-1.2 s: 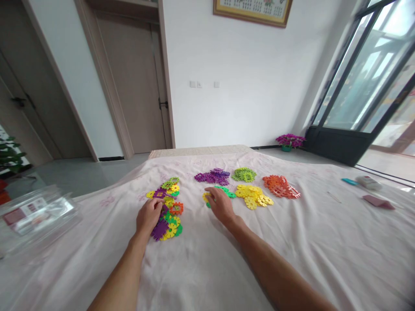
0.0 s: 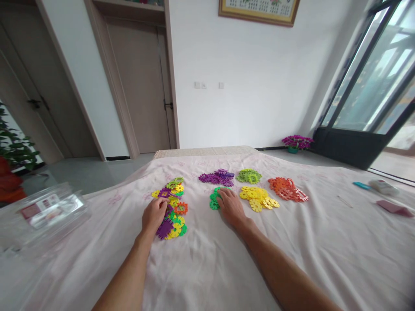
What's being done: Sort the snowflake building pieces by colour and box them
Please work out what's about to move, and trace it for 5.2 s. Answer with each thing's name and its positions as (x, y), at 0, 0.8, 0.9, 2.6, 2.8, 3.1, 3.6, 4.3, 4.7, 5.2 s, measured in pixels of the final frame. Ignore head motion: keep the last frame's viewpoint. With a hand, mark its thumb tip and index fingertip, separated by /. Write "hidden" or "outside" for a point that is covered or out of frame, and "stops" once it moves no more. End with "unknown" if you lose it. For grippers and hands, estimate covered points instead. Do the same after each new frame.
orange snowflake piece: (181, 208) (187, 213) (190, 209) hidden hidden hidden hidden hidden hidden hidden
left hand: (165, 202)/(168, 202) (170, 202)/(172, 202) (169, 203)/(172, 202) (165, 201)/(169, 199) (171, 201)/(173, 195) (178, 205)/(181, 198) (176, 202)/(181, 201) (178, 186)/(173, 181) (179, 197)/(181, 189) (177, 223)/(171, 200)
right hand: (217, 197)/(215, 193) (189, 219)/(192, 217) (195, 210)/(196, 213) unknown

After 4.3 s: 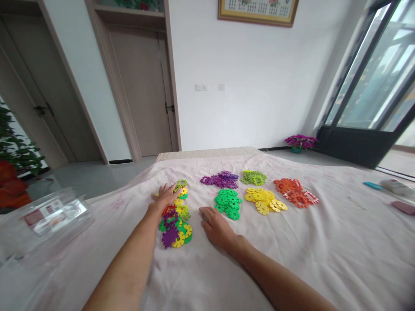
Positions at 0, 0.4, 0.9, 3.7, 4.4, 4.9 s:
lime green ring piece: hidden hidden hidden (180, 207) (182, 206) (205, 194)
left hand: (181, 189)/(176, 184) (183, 201)/(185, 192) (182, 228)/(175, 204) (163, 212)/(165, 206) stops

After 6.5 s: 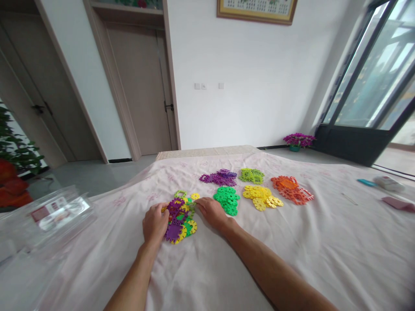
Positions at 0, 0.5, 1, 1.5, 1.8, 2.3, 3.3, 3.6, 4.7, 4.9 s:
lime green square piece: (193, 206) (229, 181) hidden hidden hidden hidden hidden hidden hidden hidden
lime green open snowflake piece: hidden hidden hidden (190, 213) (191, 213) (199, 197) hidden hidden hidden hidden
right hand: (197, 205)/(193, 205) (234, 181)/(232, 179) (236, 184)/(237, 178) (197, 213)/(194, 209) (190, 217)/(192, 209) (205, 199)/(203, 194) (198, 211)/(190, 205) (189, 217)/(187, 215) (266, 187)/(263, 184) (249, 183)/(244, 180)

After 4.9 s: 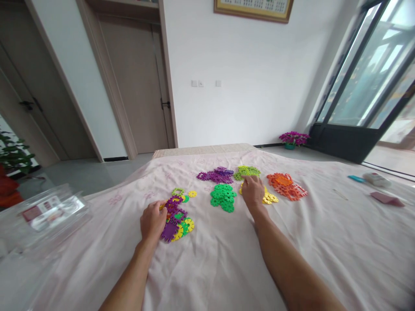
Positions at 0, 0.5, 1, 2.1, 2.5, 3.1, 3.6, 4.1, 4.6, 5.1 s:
yellow round snowflake piece: (189, 224) (188, 224) (190, 212) hidden hidden hidden hidden hidden hidden hidden
purple ring piece: hidden (180, 215) (180, 215) (180, 215) (178, 220) (189, 202) hidden hidden hidden hidden
small yellow snowflake piece: (193, 194) (193, 194) (193, 194) (193, 194) (193, 194) (193, 194) (193, 194) (195, 195) (197, 197) (207, 186)
right hand: (246, 180)/(241, 177) (190, 230)/(190, 219) (194, 212)/(195, 216) (240, 183)/(237, 179) (183, 235)/(177, 217) (192, 199)/(189, 201) (224, 176)/(221, 172) (190, 200)/(191, 203) (199, 198)/(194, 194) (209, 187)/(205, 183)

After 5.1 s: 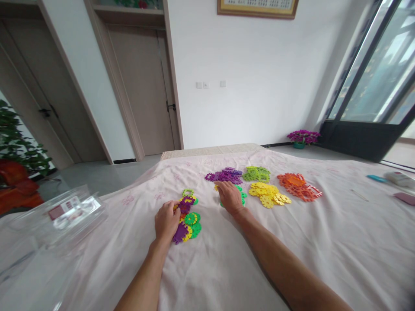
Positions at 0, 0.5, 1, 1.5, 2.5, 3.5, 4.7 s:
right hand: (218, 188)/(215, 184) (266, 182)/(265, 178) (213, 196)/(208, 195) (192, 224)/(188, 217) (232, 187)/(228, 187) (193, 224)/(190, 217) (268, 184)/(267, 185)

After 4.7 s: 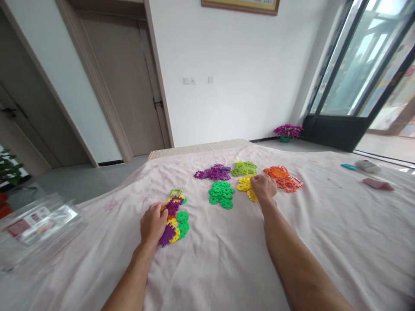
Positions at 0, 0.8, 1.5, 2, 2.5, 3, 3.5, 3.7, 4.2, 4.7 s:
solid purple square piece: (167, 235) (167, 235) (167, 235) (167, 235) (167, 235) (167, 235) (166, 236) (173, 229) (193, 189) hidden
right hand: (254, 178)/(254, 179) (228, 180)/(224, 177) (182, 223)/(181, 216) (188, 209)/(189, 212) (219, 185)/(220, 190) (205, 193)/(203, 196) (172, 244)/(165, 237) (177, 236)/(170, 231) (197, 190)/(197, 196) (209, 183)/(209, 177)

